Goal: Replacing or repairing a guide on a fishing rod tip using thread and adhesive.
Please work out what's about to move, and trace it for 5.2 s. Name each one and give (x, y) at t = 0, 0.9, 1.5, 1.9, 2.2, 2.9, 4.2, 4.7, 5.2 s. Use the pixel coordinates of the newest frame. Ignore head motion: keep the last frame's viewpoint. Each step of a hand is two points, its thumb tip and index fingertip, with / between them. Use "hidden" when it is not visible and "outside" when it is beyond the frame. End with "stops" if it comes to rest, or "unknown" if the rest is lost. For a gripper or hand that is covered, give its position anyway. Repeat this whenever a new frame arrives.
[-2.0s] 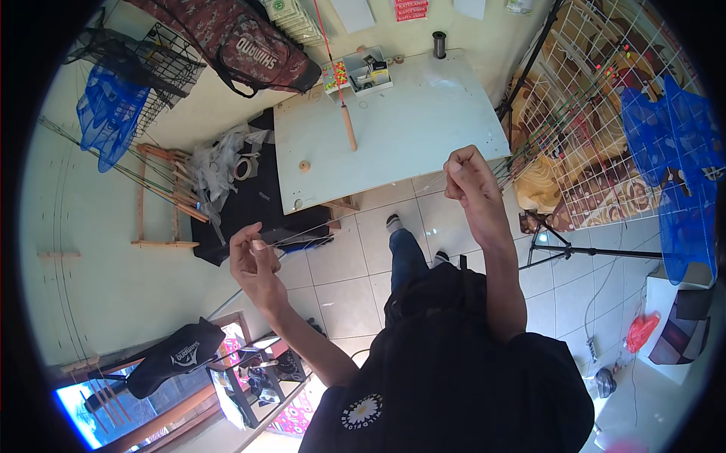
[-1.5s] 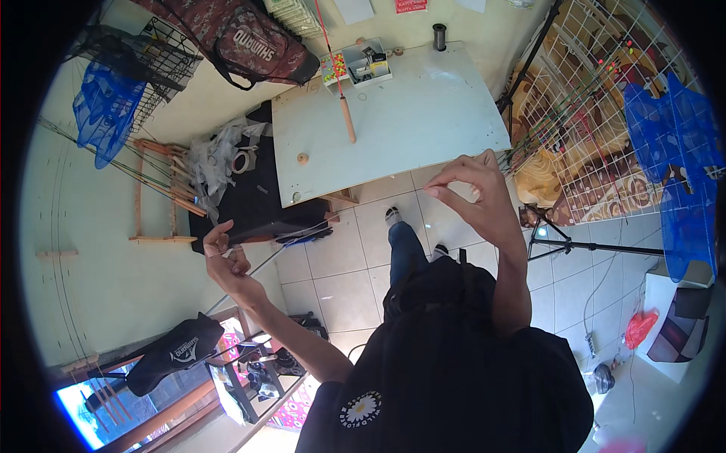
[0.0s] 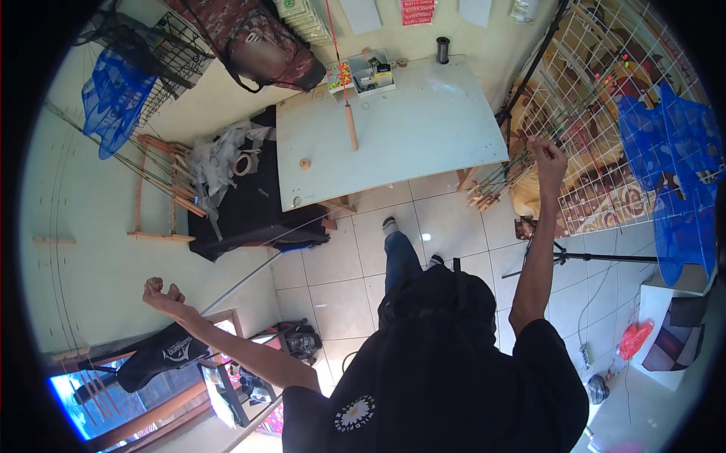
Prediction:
thin clear fishing line: (346, 206) (300, 238) (292, 250) (293, 238) (291, 225) (309, 216) (308, 209) (329, 201) (356, 202)
left hand: (146, 286)/(154, 280) (268, 180)/(285, 182) (211, 185)/(249, 183) (179, 195)/(209, 185) (167, 201)/(187, 195) (232, 189)/(217, 173) (181, 197)/(187, 196) (265, 205)/(252, 190) (359, 208)/(339, 194)
right hand: (534, 138)/(532, 148) (327, 218)/(328, 218) (320, 248)/(319, 240) (338, 226)/(336, 220) (338, 225)/(333, 219) (356, 199)/(351, 205) (407, 153)/(405, 177) (422, 139)/(412, 157) (412, 153)/(400, 171)

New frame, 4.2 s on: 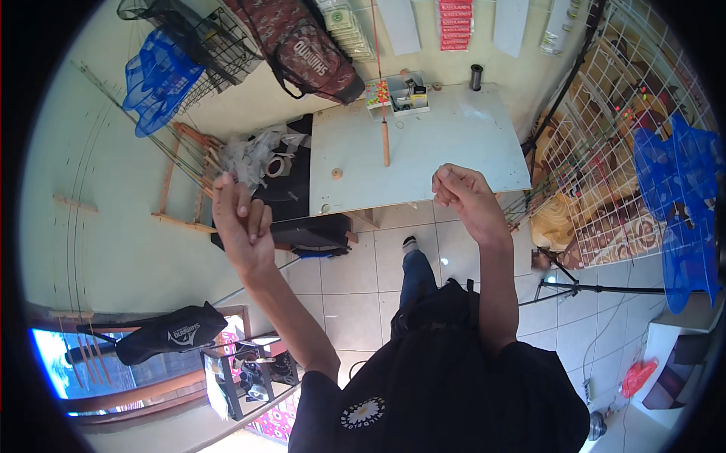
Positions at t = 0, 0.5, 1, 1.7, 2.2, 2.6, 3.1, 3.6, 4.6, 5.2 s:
thin clear fishing line: (346, 210) (365, 205) (392, 208) (397, 208) (390, 206) (345, 218) (335, 220) (328, 227) (363, 223) (372, 212)
left hand: (225, 180)/(231, 180) (304, 201)/(294, 186) (394, 213)/(378, 198) (392, 212)/(384, 202) (350, 216)/(353, 214) (312, 222)/(316, 218) (286, 216)/(291, 215) (289, 215)/(294, 217) (352, 206)/(354, 208) (345, 213)/(345, 214)
right hand: (441, 170)/(436, 192) (456, 159)/(445, 174) (446, 170)/(434, 184) (459, 185)/(453, 208) (501, 167)/(488, 181) (543, 150)/(518, 134) (589, 151)/(571, 125) (621, 157)/(612, 138) (462, 178)/(460, 164) (448, 197)/(445, 197)

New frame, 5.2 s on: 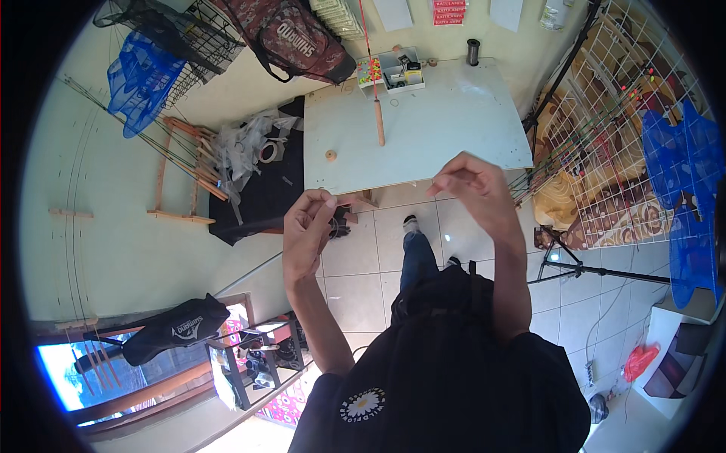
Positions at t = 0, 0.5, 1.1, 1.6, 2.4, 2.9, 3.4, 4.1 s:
thin clear fishing line: (361, 198) (399, 185) (368, 189) (406, 175) (452, 172) (449, 173) (452, 173) (431, 160)
left hand: (332, 201)/(333, 202) (335, 218)/(333, 209) (234, 226)/(238, 228) (322, 194)/(303, 174) (432, 175)/(430, 175) (403, 172)/(403, 168) (387, 160)/(387, 162) (340, 162)/(341, 165)
right hand: (441, 179)/(437, 180) (517, 142)/(513, 147) (539, 138)/(528, 139) (464, 139)/(455, 149) (489, 132)/(477, 137) (538, 134)/(518, 136) (542, 144)/(525, 137) (534, 148)/(524, 139)

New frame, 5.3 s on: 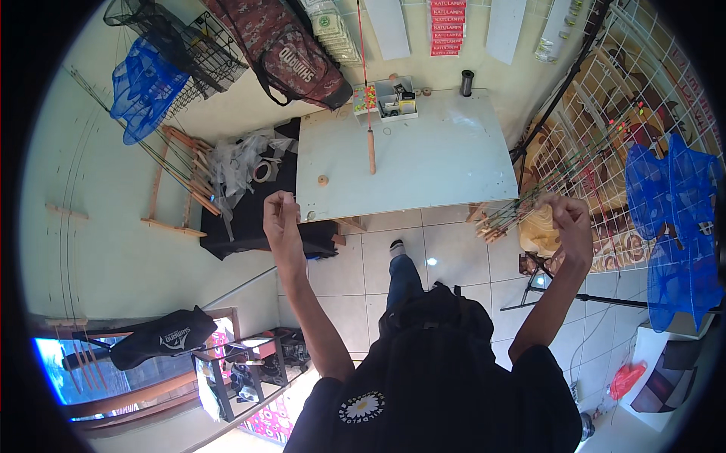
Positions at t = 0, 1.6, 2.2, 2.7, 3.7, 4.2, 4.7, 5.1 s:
thin clear fishing line: (414, 195) (355, 126) (336, 96) (330, 84) stops
left hand: (289, 195)/(293, 197) (344, 130)/(348, 126) (324, 103)/(322, 97) (327, 84)/(324, 82) stops
right hand: (545, 208)/(548, 224) (358, 136)/(362, 129) (342, 98)/(344, 100) (335, 82)/(337, 87) (337, 85)/(336, 73) (335, 85)/(332, 74) (335, 91)/(332, 76) (333, 92)/(330, 78)

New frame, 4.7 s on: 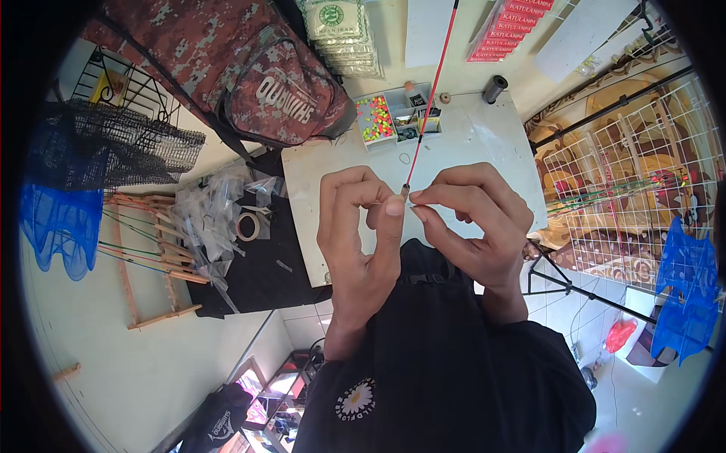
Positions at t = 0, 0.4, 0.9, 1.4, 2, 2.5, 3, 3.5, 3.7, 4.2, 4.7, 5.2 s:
right hand: (423, 213)/(426, 195) (419, 213)/(422, 199) (417, 214)/(419, 202) (420, 209)/(416, 196) (419, 213)/(419, 205) (418, 210)/(414, 197) (416, 213)/(427, 206) (426, 207)/(443, 199) (421, 207)/(445, 194) (430, 188)/(457, 172) (418, 207)/(417, 189) (422, 198)/(428, 190)

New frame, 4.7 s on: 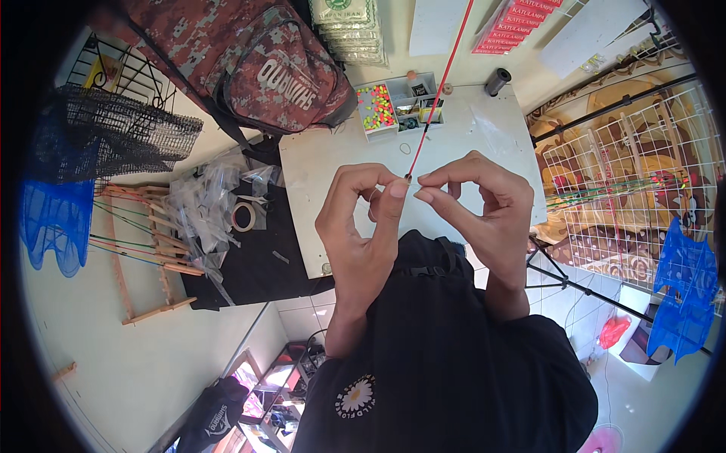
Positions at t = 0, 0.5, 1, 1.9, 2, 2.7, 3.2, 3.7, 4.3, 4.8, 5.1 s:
thin clear fishing line: (414, 190) (418, 186) (415, 184) (408, 187) (409, 187) (408, 190) (406, 191) (390, 187) (403, 187) stops
left hand: (402, 185)/(390, 187) (394, 185)/(385, 183) (397, 190)/(383, 181) (401, 190)/(395, 183) (401, 190)/(396, 184) (398, 193)/(385, 183) (400, 195)/(368, 169) (395, 189)/(340, 161) (397, 192)/(337, 162) (393, 193)/(370, 176) (395, 195)/(381, 179)

